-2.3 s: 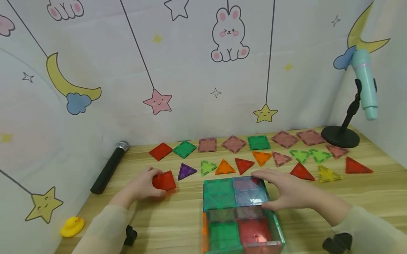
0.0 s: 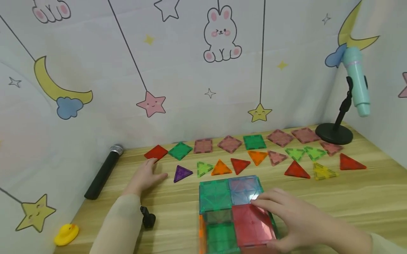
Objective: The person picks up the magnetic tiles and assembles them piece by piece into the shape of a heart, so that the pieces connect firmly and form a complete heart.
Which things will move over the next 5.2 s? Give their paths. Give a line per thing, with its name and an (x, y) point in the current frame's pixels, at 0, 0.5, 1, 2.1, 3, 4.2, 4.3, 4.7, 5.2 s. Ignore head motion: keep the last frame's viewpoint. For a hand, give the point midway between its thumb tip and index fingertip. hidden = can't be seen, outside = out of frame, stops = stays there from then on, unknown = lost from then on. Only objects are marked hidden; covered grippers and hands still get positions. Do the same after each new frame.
red square tile: (156, 153) (157, 166) (157, 175) (194, 201) (219, 229) (214, 239) stops
purple triangle tile: (182, 173) (182, 173) (182, 173) (182, 173) (182, 173) (196, 167) (199, 167) (202, 166) (197, 165)
orange triangle tile: (221, 169) (221, 169) (221, 169) (221, 169) (221, 169) (221, 169) (226, 170) (228, 170) (229, 168)
left hand: (160, 164) (158, 170) (151, 177) (184, 200) (207, 200) (195, 171) (197, 169) (204, 173) (217, 177)
right hand: (252, 221) (254, 222) (257, 218) (257, 201) (252, 186) (253, 177) (253, 177) (253, 177) (237, 169)

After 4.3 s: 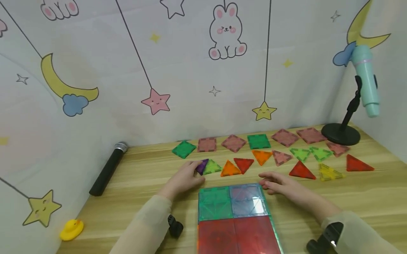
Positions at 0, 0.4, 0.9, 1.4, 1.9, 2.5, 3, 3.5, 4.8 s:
light green triangle tile: (212, 167) (213, 168) (214, 167) (213, 170) (212, 174) (216, 172) (211, 173) (212, 177) (219, 174)
left hand: (201, 168) (208, 171) (220, 177) (213, 178) (216, 172) (220, 170) (207, 169) (207, 172) (214, 163)
right hand: (257, 176) (257, 177) (241, 168) (242, 163) (247, 166) (249, 168) (249, 169) (247, 171) (227, 173)

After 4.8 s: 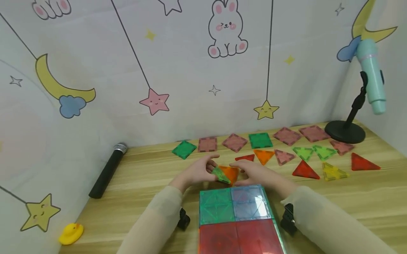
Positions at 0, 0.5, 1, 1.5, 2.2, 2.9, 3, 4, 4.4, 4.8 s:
purple triangle tile: hidden hidden hidden hidden (236, 164) (234, 174) (238, 175) (279, 161) (271, 169) (277, 204)
light green triangle tile: (220, 175) (225, 164) (234, 159) (248, 170) (245, 177) (253, 186) (253, 188) (289, 179) (278, 190) (282, 195)
orange triangle tile: (230, 174) (237, 165) (249, 162) (264, 176) (262, 179) (273, 184) (271, 186) (308, 186) (298, 197) (302, 201)
left hand: (215, 164) (217, 152) (228, 149) (240, 157) (235, 167) (233, 166) (235, 167) (247, 237) (252, 253) unknown
right hand: (228, 173) (226, 165) (234, 161) (249, 170) (246, 174) (256, 179) (254, 180) (287, 165) (282, 176) (281, 181)

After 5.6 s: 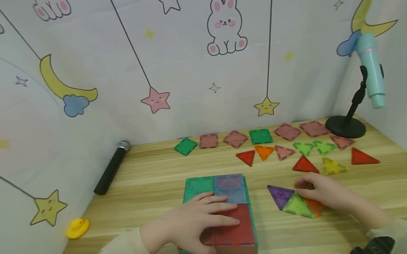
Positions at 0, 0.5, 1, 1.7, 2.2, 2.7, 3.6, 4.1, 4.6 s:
red square tile: (235, 226) (193, 206) (190, 204) stops
box of square magnetic tiles: (216, 209) (181, 198) stops
purple triangle tile: (281, 195) (271, 193) (252, 205) (251, 207) stops
light green triangle tile: (298, 207) (281, 207) (250, 219) (249, 219) (249, 219) (249, 219) (249, 219) (254, 225) (251, 228)
orange triangle tile: (315, 206) (294, 206) (266, 239) (262, 238) (262, 238) (262, 238) (262, 238) (258, 241) (258, 243)
red triangle tile: (247, 157) (247, 157) (247, 157) (246, 157) (249, 159) (248, 163) (248, 166) (248, 171) (253, 177)
orange triangle tile: (264, 152) (264, 152) (264, 152) (263, 149) (262, 151) (255, 155) (256, 160) (262, 170) (266, 177)
pink triangle tile: (284, 152) (284, 152) (284, 152) (284, 152) hidden hidden (270, 164) (278, 181) (285, 194)
green square tile: (261, 136) (261, 136) (261, 136) (261, 136) (261, 136) (258, 144) (260, 142) stops
left hand: (225, 232) (186, 212) (252, 241) (250, 243) (249, 243) (249, 243) (249, 241) (251, 241) (250, 231)
right hand: (288, 189) (269, 200) (258, 197) (250, 165) (260, 156) (251, 164) (254, 146) (252, 172) (256, 176)

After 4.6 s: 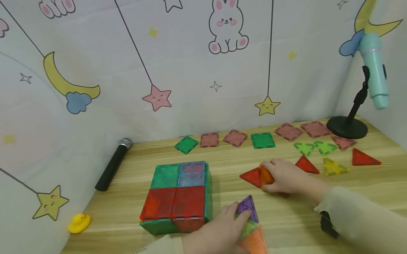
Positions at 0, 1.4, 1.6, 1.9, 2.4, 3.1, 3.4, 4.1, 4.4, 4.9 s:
purple triangle tile: (248, 208) (251, 209) (251, 209) (251, 209) (251, 209) (248, 202) (248, 193) (243, 182) stops
light green triangle tile: (249, 227) (249, 228) (250, 228) (250, 228) (250, 228) (247, 218) (246, 202) (245, 195) stops
orange triangle tile: (256, 242) (259, 243) (259, 244) (260, 243) (259, 244) (260, 240) (250, 231) (249, 221) stops
red triangle tile: (252, 176) (279, 175) stops
orange triangle tile: (266, 176) (287, 179) (288, 179) (287, 180) (288, 181) (288, 185) stops
pink triangle tile: (284, 194) (299, 203) (297, 206) stops
left hand: (248, 230) (247, 227) (248, 227) (248, 227) (246, 227) (239, 200) (241, 192) (242, 192) (242, 193) (241, 199)
right hand: (256, 175) (276, 173) (276, 173) (276, 173) (272, 178) (250, 218) (242, 204) (241, 193) (243, 192) (275, 141)

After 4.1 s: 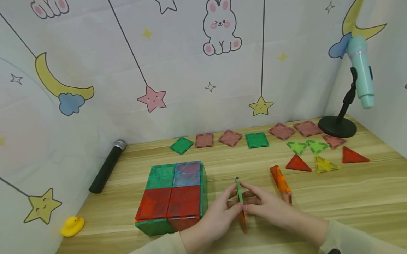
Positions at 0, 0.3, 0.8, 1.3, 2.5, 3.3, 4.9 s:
light green triangle tile: (240, 193) (240, 193) (240, 195) (240, 194) (240, 190) (249, 184) (248, 185)
orange triangle tile: (244, 219) (244, 220) (244, 217) (244, 216) (244, 211) (252, 205) (250, 207)
green square tile: (257, 140) (257, 140) (257, 140) (256, 140) (242, 161) (257, 168) (258, 171)
left hand: (237, 190) (237, 191) (236, 198) (236, 200) (240, 183) (249, 177) (247, 184)
right hand: (236, 192) (238, 190) (268, 140) (263, 149) (244, 155) (258, 163) unknown

